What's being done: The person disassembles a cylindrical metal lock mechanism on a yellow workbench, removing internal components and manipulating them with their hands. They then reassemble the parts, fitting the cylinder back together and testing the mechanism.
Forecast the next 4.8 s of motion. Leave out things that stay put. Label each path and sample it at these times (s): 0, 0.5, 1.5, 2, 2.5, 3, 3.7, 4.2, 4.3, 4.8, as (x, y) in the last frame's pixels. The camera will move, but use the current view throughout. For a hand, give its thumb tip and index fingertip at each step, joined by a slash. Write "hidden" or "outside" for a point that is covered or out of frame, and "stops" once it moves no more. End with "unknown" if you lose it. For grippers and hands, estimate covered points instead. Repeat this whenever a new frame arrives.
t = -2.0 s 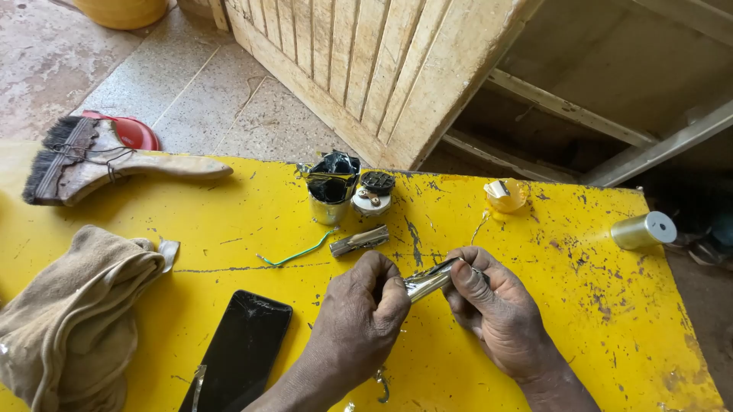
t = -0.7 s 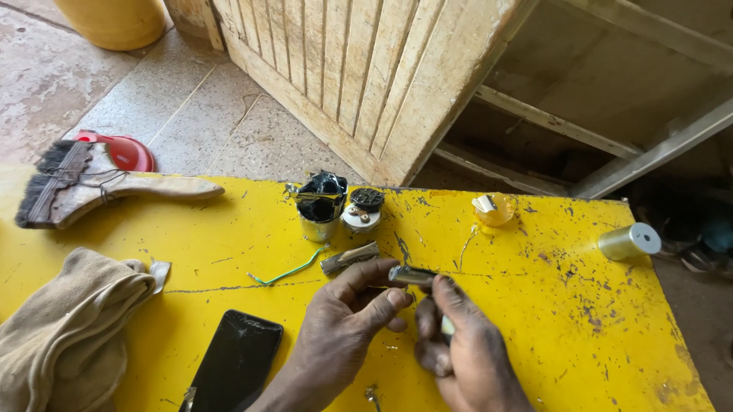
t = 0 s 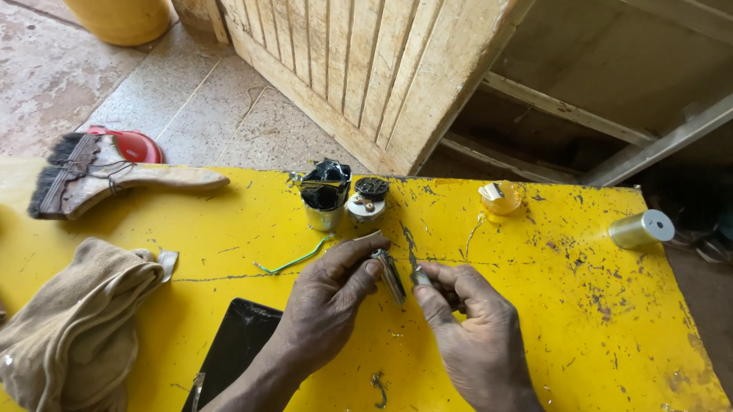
shiny metal foil-wrapped cylinder: (391, 276) (393, 282) (392, 282) (388, 295) (391, 286) stops
small metal blade: (420, 277) (401, 269) (404, 272) (400, 279) (416, 270) (413, 270) (400, 269) stops
left hand: (377, 265)/(388, 243) (383, 269)/(394, 250) (381, 265)/(394, 248) (371, 274)/(382, 252) (398, 329)/(375, 233) (388, 324)/(383, 231) (393, 324)/(381, 236) (394, 328)/(381, 239) stops
right hand: (420, 288)/(417, 271) (403, 280)/(404, 273) (406, 282)/(406, 277) (403, 290)/(400, 278) (417, 279)/(416, 275) (415, 279)/(413, 273) (405, 278)/(403, 272) (406, 280)/(401, 271) (405, 278)/(401, 271) (405, 273)/(401, 264)

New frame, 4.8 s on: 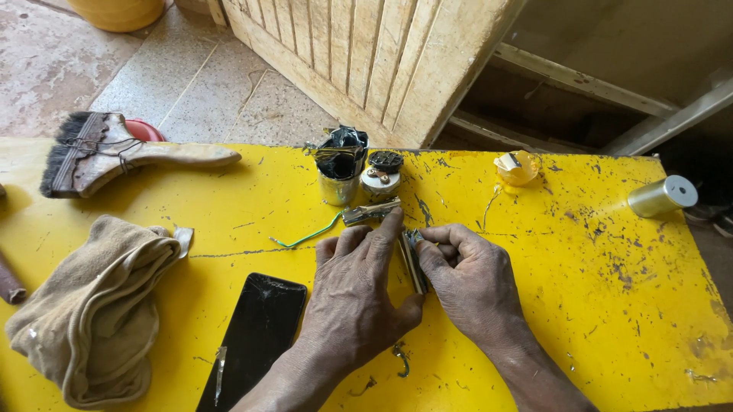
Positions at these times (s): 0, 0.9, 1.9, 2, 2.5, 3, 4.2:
small metal blade: (417, 238) (420, 244) (428, 256) (428, 257) (430, 260) (433, 266) (440, 285)
left hand: (417, 301)/(396, 210) (415, 298)/(402, 217) (420, 295)/(401, 220) (418, 294)/(401, 220) (420, 289)/(403, 226) (419, 287)/(401, 229) (424, 296)/(402, 229)
right hand: (422, 246)/(417, 238) (425, 254)/(421, 246) (431, 269)/(429, 255) (431, 270)/(429, 258) (434, 272)/(432, 259) (437, 280)/(434, 264) (444, 299)/(443, 284)

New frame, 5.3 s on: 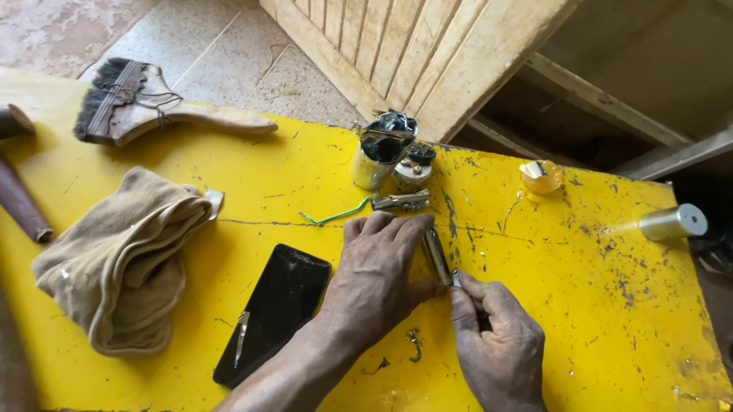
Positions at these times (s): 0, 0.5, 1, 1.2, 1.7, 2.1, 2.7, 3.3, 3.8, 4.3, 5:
small metal blade: (456, 280) (451, 265) (448, 257) (446, 255) (451, 239) (445, 231) (447, 240) (451, 253) (471, 243) (454, 245) (457, 253)
left hand: (443, 289)/(431, 216) (439, 284)/(431, 215) (439, 278)/(430, 213) (439, 278)/(431, 213) (441, 286)/(431, 209) (439, 285)/(430, 205) (440, 281)/(431, 206) (440, 283)/(429, 207) (438, 281)/(435, 211) (408, 298)/(447, 216) (413, 240)/(433, 234)
right hand: (457, 294)/(459, 278) (451, 278)/(453, 264) (449, 271)/(448, 258) (448, 269)/(448, 256) (453, 250)/(451, 232) (450, 240)/(445, 223) (453, 248)/(447, 234) (456, 263)/(448, 243) (479, 256)/(475, 231) (456, 251)/(453, 246) (452, 271)/(448, 251)

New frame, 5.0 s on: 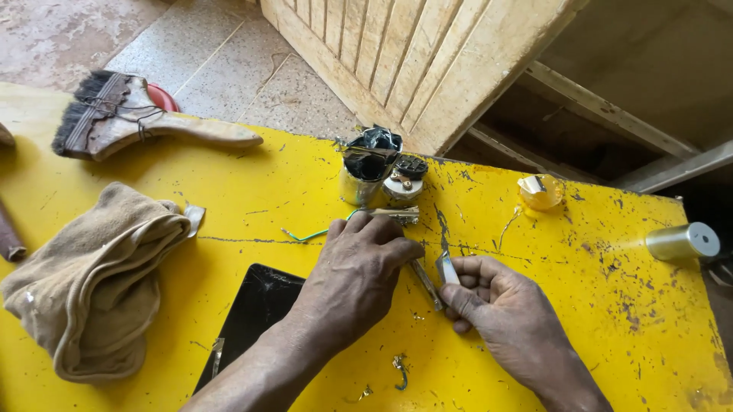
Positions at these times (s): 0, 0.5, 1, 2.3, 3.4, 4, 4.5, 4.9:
shiny metal foil-wrapped cylinder: (425, 283) (433, 280) (434, 280) (437, 279) (427, 267) (430, 278) (434, 272) (449, 281)
small metal blade: (449, 271) (451, 278) (449, 277) (447, 278) (443, 270) (461, 260) (473, 255) (473, 254)
left hand: (400, 259)/(422, 252) (420, 262)/(428, 251) (420, 258)/(421, 260) (428, 265)/(433, 261) (417, 257)/(429, 260) (429, 256)/(431, 250) (428, 323)/(442, 256) (417, 312)/(457, 271)
right hand: (443, 291)/(440, 269) (452, 294)/(446, 283) (454, 288)/(445, 277) (454, 293)/(449, 269) (447, 284)/(442, 258) (459, 270)/(450, 268) (472, 264)/(464, 269) (472, 262)/(464, 261)

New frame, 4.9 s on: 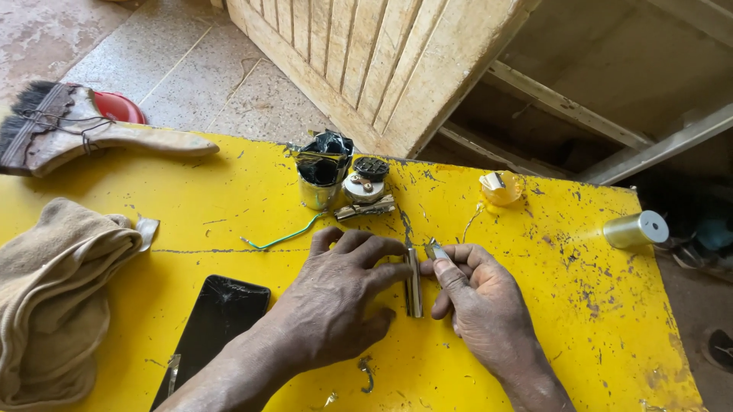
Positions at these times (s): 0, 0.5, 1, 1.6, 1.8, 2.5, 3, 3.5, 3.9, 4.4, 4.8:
small metal blade: (439, 253) (433, 267) (438, 270) (436, 277) (433, 282) (429, 280) (425, 279) (431, 286) (432, 289) (438, 299) (430, 292)
left hand: (383, 314)/(421, 271) (390, 320)/(414, 243) (417, 315)/(418, 251) (427, 312)/(421, 255) (420, 316)/(412, 237) (418, 312)/(410, 233) (420, 307)/(407, 258) (428, 309)/(406, 276) (428, 306)/(404, 283) (427, 308)/(400, 281) (420, 308)/(399, 285)
right hand: (437, 261)/(431, 260) (433, 278)/(427, 278) (436, 278)/(432, 276) (441, 288)/(436, 279) (434, 291)/(433, 284) (432, 293)/(428, 276) (434, 295)/(429, 275) (438, 301)/(431, 279) (440, 305)/(432, 284) (444, 315)/(438, 291) (436, 306)/(432, 286)

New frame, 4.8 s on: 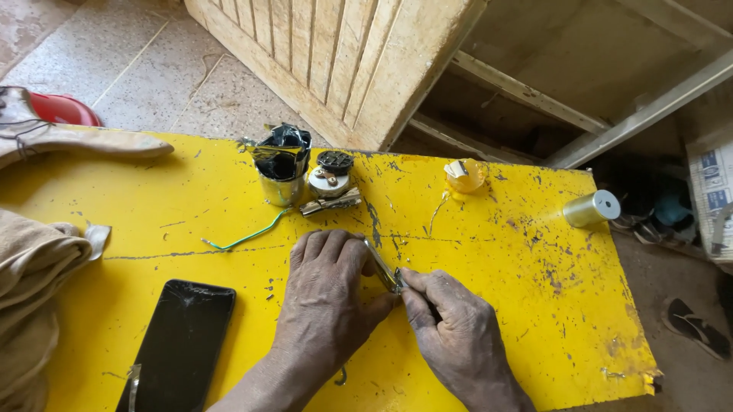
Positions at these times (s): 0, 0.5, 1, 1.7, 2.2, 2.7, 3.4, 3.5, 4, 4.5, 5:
shiny metal foil-wrapped cylinder: (381, 265) (381, 267) (382, 265) (380, 249) (387, 230) (386, 233) (385, 235) (386, 241) (386, 242) (371, 245) (374, 249)
small metal blade: (401, 280) (399, 277) (410, 257) (407, 275) (405, 288) (403, 285) (404, 286) (401, 287) (403, 287) hidden hidden
left hand: (392, 297)/(369, 276) (394, 295)/(370, 274) (393, 294)/(370, 264) (371, 292)/(374, 204) (377, 259)/(376, 262) (365, 249)/(367, 265) (380, 255)/(380, 248) (376, 256)/(376, 250) (363, 251)/(373, 256) (352, 260)/(344, 265) (345, 257)/(345, 267)
right hand: (407, 294)/(403, 274) (406, 293)/(402, 273) (414, 270)/(411, 250) (387, 261)/(381, 237) (384, 245)/(394, 234) (396, 245)/(396, 222) (392, 250)/(393, 225) (393, 250)/(391, 227) (389, 251)/(389, 227) (380, 264)/(377, 237) (390, 257)/(376, 226)

